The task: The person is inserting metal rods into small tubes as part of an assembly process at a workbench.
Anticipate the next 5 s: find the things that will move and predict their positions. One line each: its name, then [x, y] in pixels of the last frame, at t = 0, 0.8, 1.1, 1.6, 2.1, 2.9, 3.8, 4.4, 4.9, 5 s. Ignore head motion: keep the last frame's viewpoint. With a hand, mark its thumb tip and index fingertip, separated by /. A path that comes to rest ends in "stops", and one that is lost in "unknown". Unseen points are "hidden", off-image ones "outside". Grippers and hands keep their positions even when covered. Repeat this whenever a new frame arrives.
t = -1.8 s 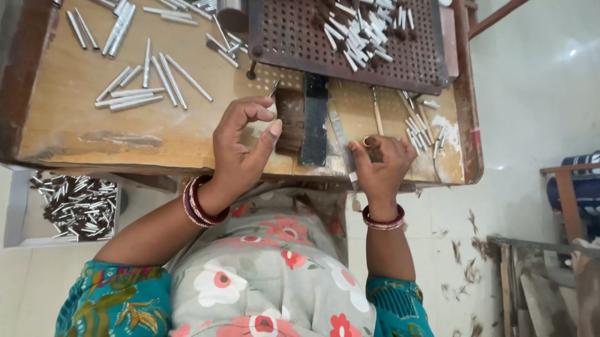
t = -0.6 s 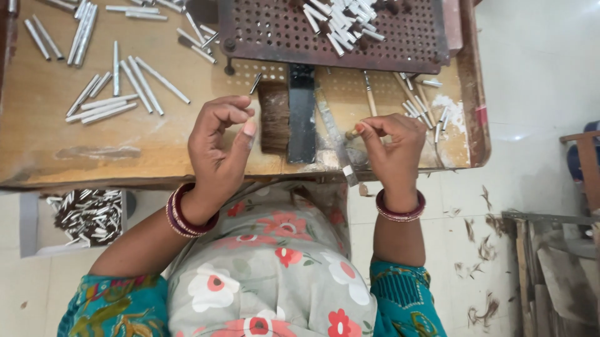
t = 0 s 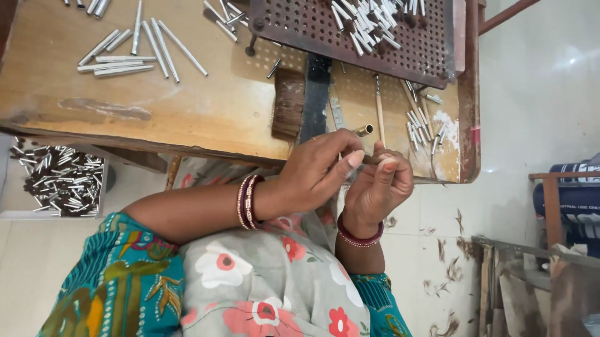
short silver ferrule: hidden hidden hidden hidden [306, 122] [339, 175] [334, 180] [329, 176] [334, 185] [336, 184]
tuft of brown bristles: [371, 160] hidden hidden hidden hidden [352, 178] [347, 184] [350, 179] [347, 186] hidden
left hand: [359, 156]/[358, 145] [344, 158]/[341, 159] [209, 6]/[213, 4] outside [308, 133]/[311, 129] [324, 178]/[333, 163] [324, 183]/[330, 173] [324, 180]/[326, 170] [323, 187]/[329, 178] [324, 187]/[328, 180]
right hand: [391, 165]/[383, 162] [356, 162]/[359, 162] [391, 167]/[392, 163] [382, 171]/[382, 167] [368, 179]/[365, 171] [366, 182]/[359, 172] [340, 191]/[350, 180] [352, 209]/[379, 161] [339, 212]/[353, 166] [339, 189]/[345, 176]

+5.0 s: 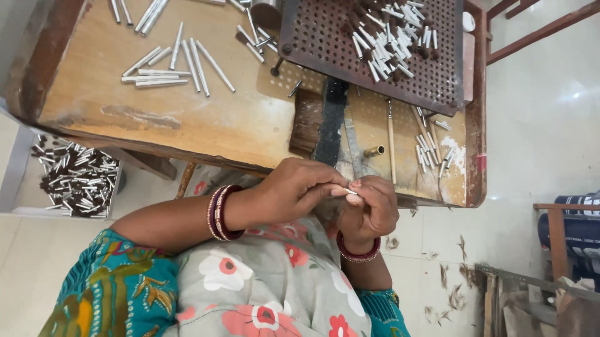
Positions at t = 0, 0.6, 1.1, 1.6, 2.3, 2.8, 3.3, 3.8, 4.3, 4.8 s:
wooden-handled paintbrush: [391, 140] [394, 138] [379, 185] [350, 171] [395, 139] stops
short silver ferrule: [350, 191] [328, 144] [324, 122] [328, 137] [351, 194] [346, 194] [346, 192] [374, 203] [363, 214] [353, 201]
tuft of brown bristles: hidden hidden hidden [322, 126] [346, 178] [348, 176] [349, 174] [372, 187] [361, 201] [352, 188]
left hand: [338, 193]/[342, 186] [331, 157]/[335, 150] [321, 127]/[323, 131] [330, 146]/[327, 150] [343, 188]/[344, 176] [337, 173]/[339, 178] [345, 193]/[342, 192] [346, 220]/[347, 201] [326, 225]/[331, 216] [350, 204]/[338, 203]
right hand: [353, 196]/[359, 184] [381, 152]/[387, 146] [384, 186]/[391, 186] [358, 182]/[367, 181] [346, 198]/[353, 185] [343, 205]/[354, 196] [338, 198]/[347, 197] [374, 207]/[380, 205] [369, 222]/[367, 213] [339, 219]/[344, 219]

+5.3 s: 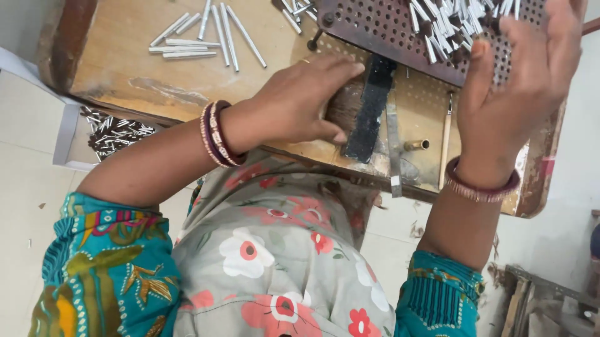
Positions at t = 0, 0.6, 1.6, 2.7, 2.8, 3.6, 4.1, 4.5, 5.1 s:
tuft of brown bristles: hidden hidden hidden [411, 171] [433, 146] [427, 140] [423, 136] [423, 147] [423, 145]
left hand: [343, 128]/[358, 67] [336, 128]/[345, 75] [332, 142]/[329, 128] [372, 171]/[367, 172] [385, 185]/[390, 157] [412, 144]/[444, 102] [354, 110]/[348, 89] [338, 105]/[327, 108] [334, 103]/[327, 95]
right hand: [487, 46]/[502, 30] [430, 154]/[407, 95] [345, 131]/[354, 135] [413, 177]/[411, 171] [457, 155]/[451, 153] [391, 164]/[433, 120] [414, 145]/[454, 128] [411, 146]/[426, 139] [401, 146]/[420, 149]

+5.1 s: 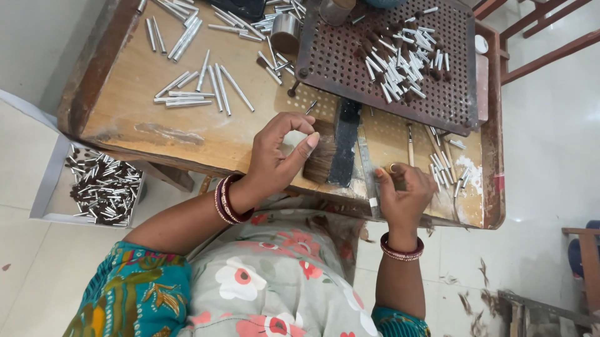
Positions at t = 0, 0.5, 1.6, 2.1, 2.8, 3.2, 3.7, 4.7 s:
small brass tube: [388, 169] [390, 167] [376, 161] stops
short silver ferrule: [311, 108] [311, 108] [311, 108] [311, 108] hidden hidden [357, 188] [351, 191]
tuft of brown bristles: [395, 168] [395, 168] [399, 174] [386, 186] [395, 196] [388, 194] [372, 197] [370, 200]
left hand: [314, 136]/[308, 130] [310, 138]/[303, 131] [346, 166]/[345, 148] [375, 186]/[370, 187] [327, 117]/[327, 116] [317, 126]/[319, 118] [343, 194]/[357, 184] [346, 195]/[351, 188]
right hand: [376, 171]/[393, 173] [374, 165]/[392, 168] [414, 175]/[409, 174] [398, 198]/[392, 190] [407, 198]/[409, 196] [402, 197]/[403, 194] [385, 201]/[380, 193] [380, 211]/[386, 199]

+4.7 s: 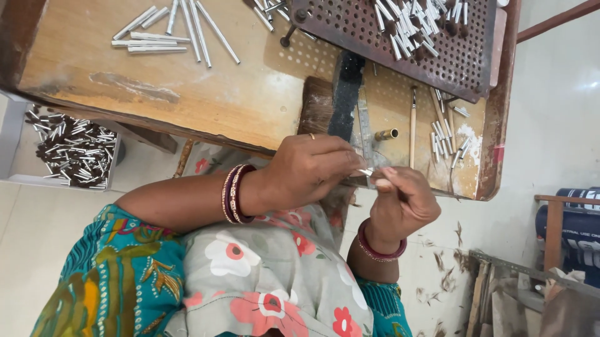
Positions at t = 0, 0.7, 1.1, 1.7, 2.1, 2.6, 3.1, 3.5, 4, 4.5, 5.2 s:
wooden-handled paintbrush: [412, 129] [412, 129] [423, 140] [361, 161] [395, 135] stops
short silver ferrule: [366, 172] [357, 160] [328, 110] [337, 123] [356, 162] [362, 177] [361, 183] [354, 185] [360, 181] [384, 193] [371, 196]
tuft of brown bristles: [377, 176] hidden hidden [332, 109] [357, 152] [361, 167] [363, 168] [365, 169] [368, 170] [383, 184] [370, 185]
left hand: [351, 171]/[358, 164] [357, 169]/[362, 159] [332, 117]/[333, 124] [341, 129]/[336, 133] [363, 163]/[354, 162] [360, 175]/[357, 171] [355, 178]/[356, 169] [349, 167]/[347, 168] [358, 187]/[356, 181] [352, 220]/[349, 204] [360, 203]/[356, 196]
right hand: [385, 188]/[392, 175] [365, 178]/[371, 170] [423, 150]/[426, 151] [372, 171]/[381, 175] [369, 175]/[382, 159] [346, 186]/[360, 168] [355, 186]/[362, 173] [352, 195]/[360, 183] [345, 192]/[359, 186] [386, 202]/[391, 199] [374, 209]/[386, 212]

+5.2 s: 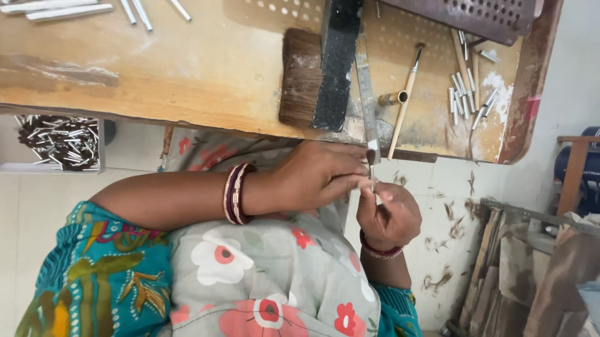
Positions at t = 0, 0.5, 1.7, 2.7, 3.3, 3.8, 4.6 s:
small brass tube: [393, 98] [393, 98] [393, 98] [393, 98] [393, 98] [393, 98] [411, 101]
short silver ferrule: [371, 175] [401, 68] hidden hidden hidden hidden hidden
tuft of brown bristles: [371, 156] [395, 45] hidden hidden hidden hidden hidden
tuft of brown bristles: hidden hidden hidden [395, 138] [409, 107] [409, 91] [421, 103]
left hand: [360, 178]/[355, 171] [327, 90]/[329, 58] [306, 112]/[295, 104] [353, 140]/[346, 141] [402, 102]/[436, 52] [373, 111]/[419, 34] [302, 57]/[291, 59]
right hand: [376, 183]/[390, 186] [403, 83]/[403, 86] [317, 101]/[326, 102] [406, 137]/[406, 127] [417, 95]/[416, 96] [385, 135]/[466, 104] [390, 99]/[403, 90]

